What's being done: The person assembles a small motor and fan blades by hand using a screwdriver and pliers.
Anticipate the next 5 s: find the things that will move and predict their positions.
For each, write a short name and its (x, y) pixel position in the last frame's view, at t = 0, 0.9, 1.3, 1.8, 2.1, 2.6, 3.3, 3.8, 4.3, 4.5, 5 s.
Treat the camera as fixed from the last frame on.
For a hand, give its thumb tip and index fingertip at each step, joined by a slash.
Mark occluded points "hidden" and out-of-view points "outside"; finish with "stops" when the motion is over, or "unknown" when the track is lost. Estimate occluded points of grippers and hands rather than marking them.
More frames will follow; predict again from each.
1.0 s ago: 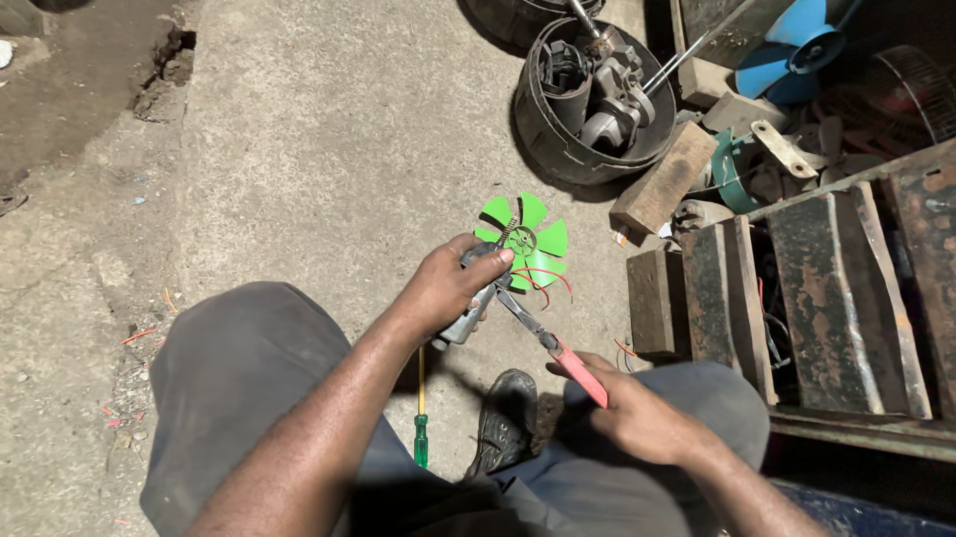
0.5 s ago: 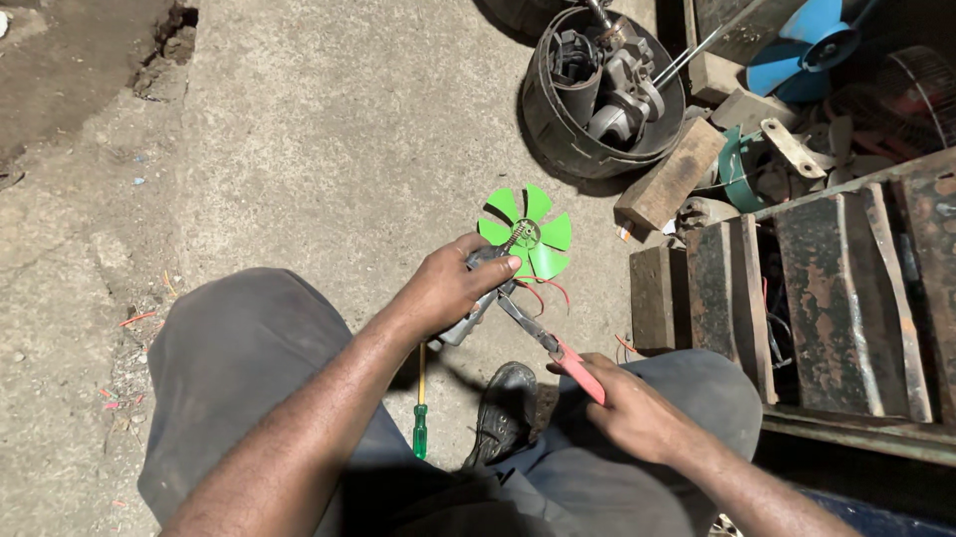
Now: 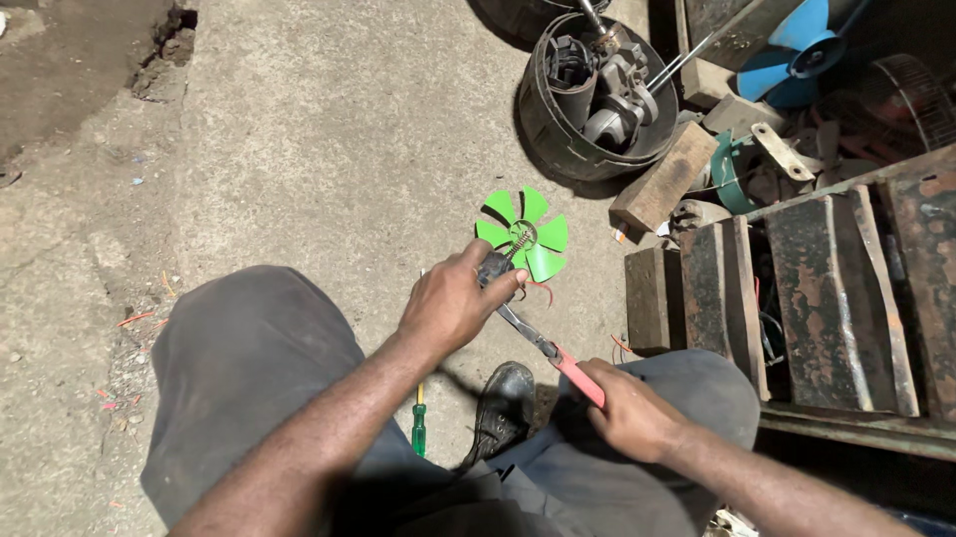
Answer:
small grey metal motor with red wires: (490, 276) (483, 272) (467, 304) (465, 312) (479, 275) (468, 318) (466, 314) (470, 317) (474, 312) (473, 314) (480, 304)
left hand: (525, 277)/(493, 259) (512, 285)/(474, 251) (514, 263)/(495, 260) (513, 271)/(495, 269) (514, 288)/(484, 261) (513, 276)/(507, 287) (502, 263)/(498, 276) (492, 256)/(490, 274) (515, 274)/(492, 268) (512, 280)/(488, 268) (513, 283)/(485, 260)
right hand: (595, 410)/(579, 379) (593, 417)/(587, 397) (600, 420)/(582, 388) (602, 420)/(584, 392) (602, 417)/(579, 384) (606, 426)/(572, 396) (599, 414)/(579, 389) (616, 418)/(574, 362) (614, 420)/(571, 369) (612, 418)/(573, 370) (600, 396)/(577, 364)

